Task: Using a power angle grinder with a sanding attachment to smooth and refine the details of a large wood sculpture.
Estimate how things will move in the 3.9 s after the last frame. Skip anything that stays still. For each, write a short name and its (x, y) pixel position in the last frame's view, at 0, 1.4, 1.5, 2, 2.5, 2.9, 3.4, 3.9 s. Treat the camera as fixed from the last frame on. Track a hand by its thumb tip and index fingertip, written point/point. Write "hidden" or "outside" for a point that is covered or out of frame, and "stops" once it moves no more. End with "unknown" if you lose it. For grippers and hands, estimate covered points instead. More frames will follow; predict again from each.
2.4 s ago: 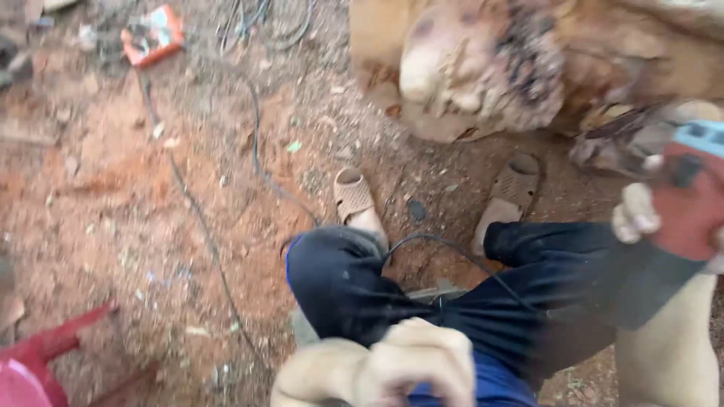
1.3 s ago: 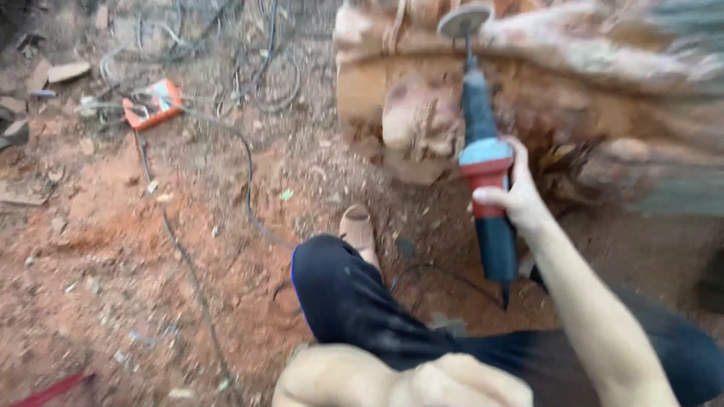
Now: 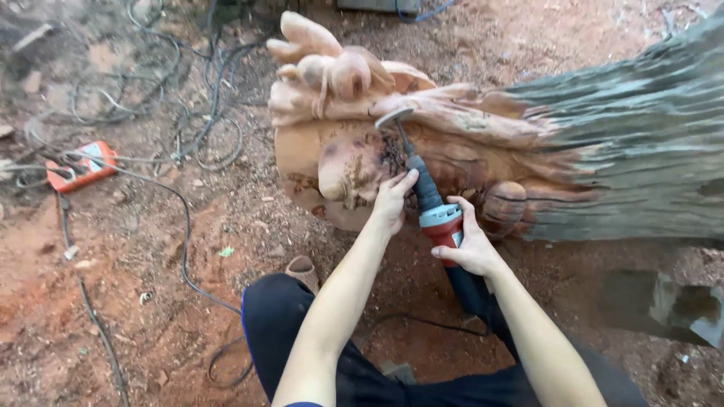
red and black grinder with sanding disc: (443, 228) (471, 236) (469, 236) (470, 241) (460, 228) (473, 239) (500, 246) (519, 237)
left hand: (420, 167)/(416, 167) (444, 181)/(446, 176) (444, 182)/(446, 177) (444, 188)/(448, 184) (430, 176)/(430, 181) (449, 183)/(450, 182) (492, 181)/(483, 181) (504, 168)/(500, 177)
right hand: (430, 252)/(449, 196) (459, 258)/(480, 209) (458, 258)/(478, 208) (458, 263)/(478, 214) (453, 252)/(465, 202) (462, 260)/(482, 211) (484, 264)/(511, 219) (518, 251)/(543, 210)

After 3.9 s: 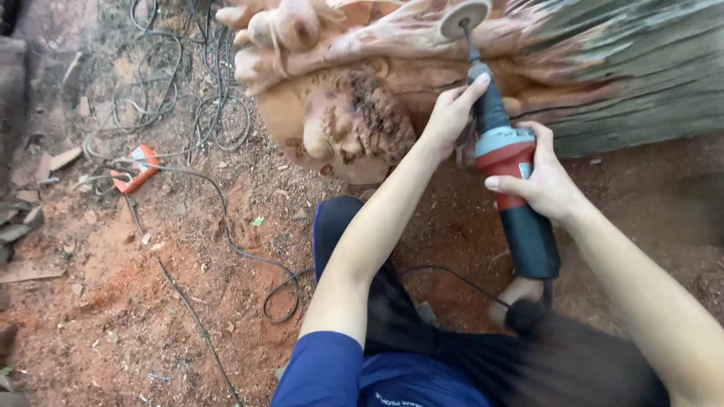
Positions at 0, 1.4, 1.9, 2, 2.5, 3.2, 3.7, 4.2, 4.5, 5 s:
red and black grinder with sanding disc: (507, 159) (508, 158) (533, 166) (537, 160) (542, 149) (492, 148) (507, 143) (523, 138) (548, 124) (548, 120)
left hand: (484, 82)/(488, 93) (498, 78)/(493, 89) (517, 88)/(510, 97) (524, 81)/(516, 91) (540, 65)/(534, 78) (509, 70)/(507, 78) (515, 61)/(512, 74) (530, 52)/(527, 69) (553, 33)/(550, 57) (543, 32)/(542, 53)
right hand: (495, 175)/(527, 122) (517, 156)/(513, 126) (532, 172)/(531, 136) (537, 175)/(538, 140) (532, 167)/(543, 132) (480, 146)/(503, 119) (508, 139)/(521, 112) (528, 134)/(539, 107) (551, 121)/(557, 95) (551, 117)/(552, 90)

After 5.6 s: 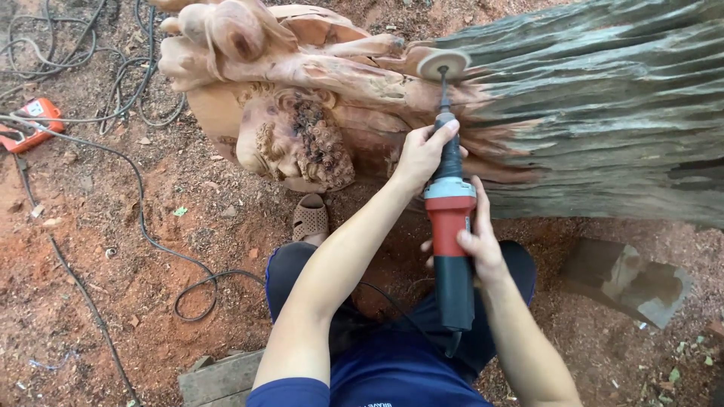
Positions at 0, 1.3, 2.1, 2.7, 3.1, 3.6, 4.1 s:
red and black grinder with sanding disc: (449, 206) (414, 180) (404, 171) (471, 156) (463, 164) (440, 173) (405, 178)
left hand: (462, 124)/(461, 139) (419, 96)/(427, 110) (398, 87)/(413, 112) (452, 85)/(457, 101) (454, 91)/(454, 106) (438, 98)/(442, 112) (418, 109)/(418, 121)
right hand: (459, 232)/(474, 179) (406, 222)/(447, 155) (392, 213)/(434, 143) (480, 201)/(493, 119) (460, 213)/(481, 129) (433, 217)/(463, 140) (392, 219)/(432, 151)

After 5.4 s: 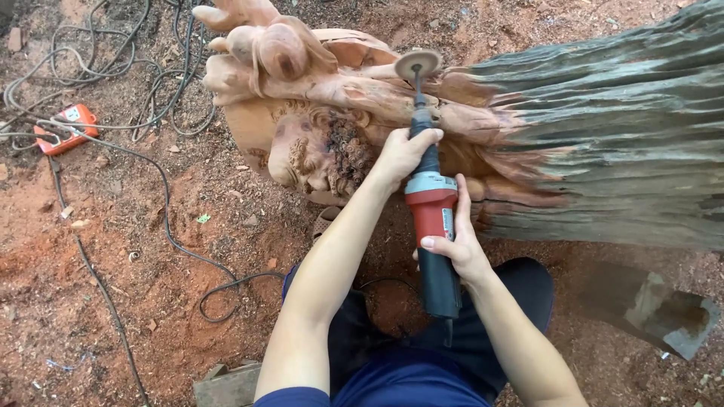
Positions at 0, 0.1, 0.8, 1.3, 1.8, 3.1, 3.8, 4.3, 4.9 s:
red and black grinder with sanding disc: (431, 199) (428, 198) (406, 228) (415, 238) (396, 234) (353, 210) (354, 208) (360, 209) (364, 205)
left hand: (443, 133)/(438, 144) (435, 130)/(430, 142) (419, 155)/(405, 166) (428, 168)/(409, 157) (423, 169)/(412, 156) (358, 140)/(358, 152) (354, 142)/(355, 153) (347, 146)/(351, 155) (334, 148)/(351, 162)
right hand: (422, 240)/(460, 173) (421, 240)/(457, 170) (394, 272)/(435, 196) (395, 277)/(445, 209) (369, 267)/(431, 207) (338, 263)/(378, 183) (350, 280)/(383, 211) (366, 284)/(390, 212) (386, 282)/(397, 205)

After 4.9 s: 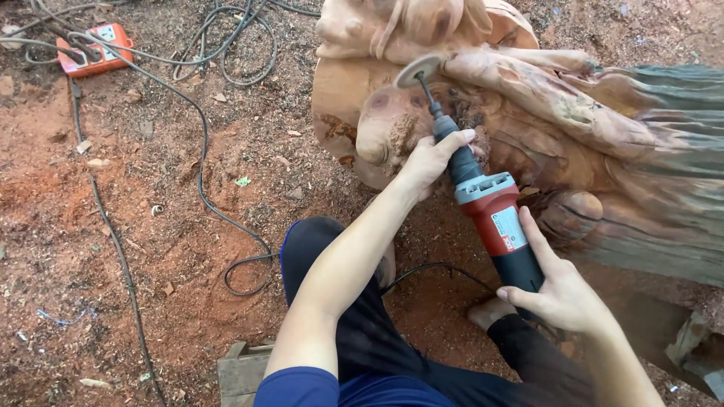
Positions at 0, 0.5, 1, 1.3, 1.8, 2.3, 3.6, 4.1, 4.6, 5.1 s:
red and black grinder with sanding disc: (489, 203) (467, 191) (453, 222) (416, 176) (439, 164) (449, 159) (443, 258) (498, 211) (495, 227) (483, 254)
left hand: (471, 132)/(479, 152) (448, 123)/(449, 133) (451, 148)/(449, 153) (391, 101)/(392, 118) (418, 95)/(411, 114) (413, 89)/(421, 105) (426, 199)/(427, 207) (458, 154)/(462, 164) (454, 178)/(456, 184) (448, 203)/(453, 197)
right hand: (504, 293)/(523, 209) (482, 273)/(498, 193) (454, 305)/(480, 227) (433, 259)/(440, 200) (460, 250)/(460, 179) (479, 250)/(478, 176) (461, 334)/(476, 257) (549, 295)/(530, 200) (554, 316)/(525, 217) (520, 335)/(513, 248)

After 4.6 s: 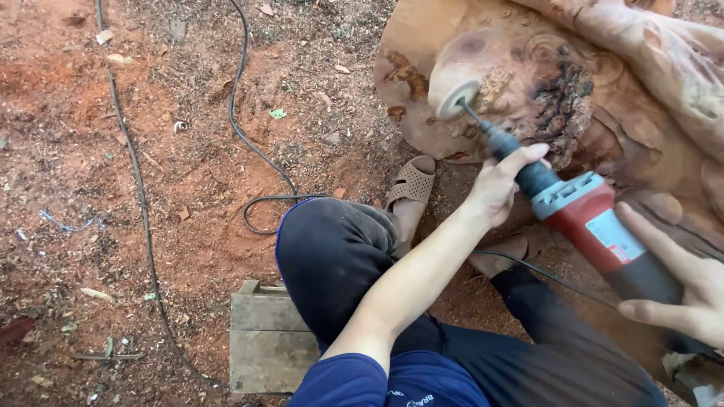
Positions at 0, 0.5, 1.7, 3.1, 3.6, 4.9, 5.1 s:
red and black grinder with sanding disc: (579, 210) (545, 237) (563, 271) (524, 259) (507, 244) (483, 200) (491, 186)
left hand: (543, 148)/(539, 156) (520, 176)/(520, 170) (543, 210)/(543, 197) (535, 198)/(530, 199) (548, 185)/(531, 183) (528, 133)/(512, 142) (527, 120)/(518, 138)
right hand: (626, 313)/(625, 205) (571, 323)/(581, 236) (581, 359)/(596, 276) (511, 331)/(548, 268) (476, 312)/(534, 261) (445, 273)/(507, 216) (456, 265)/(511, 203)

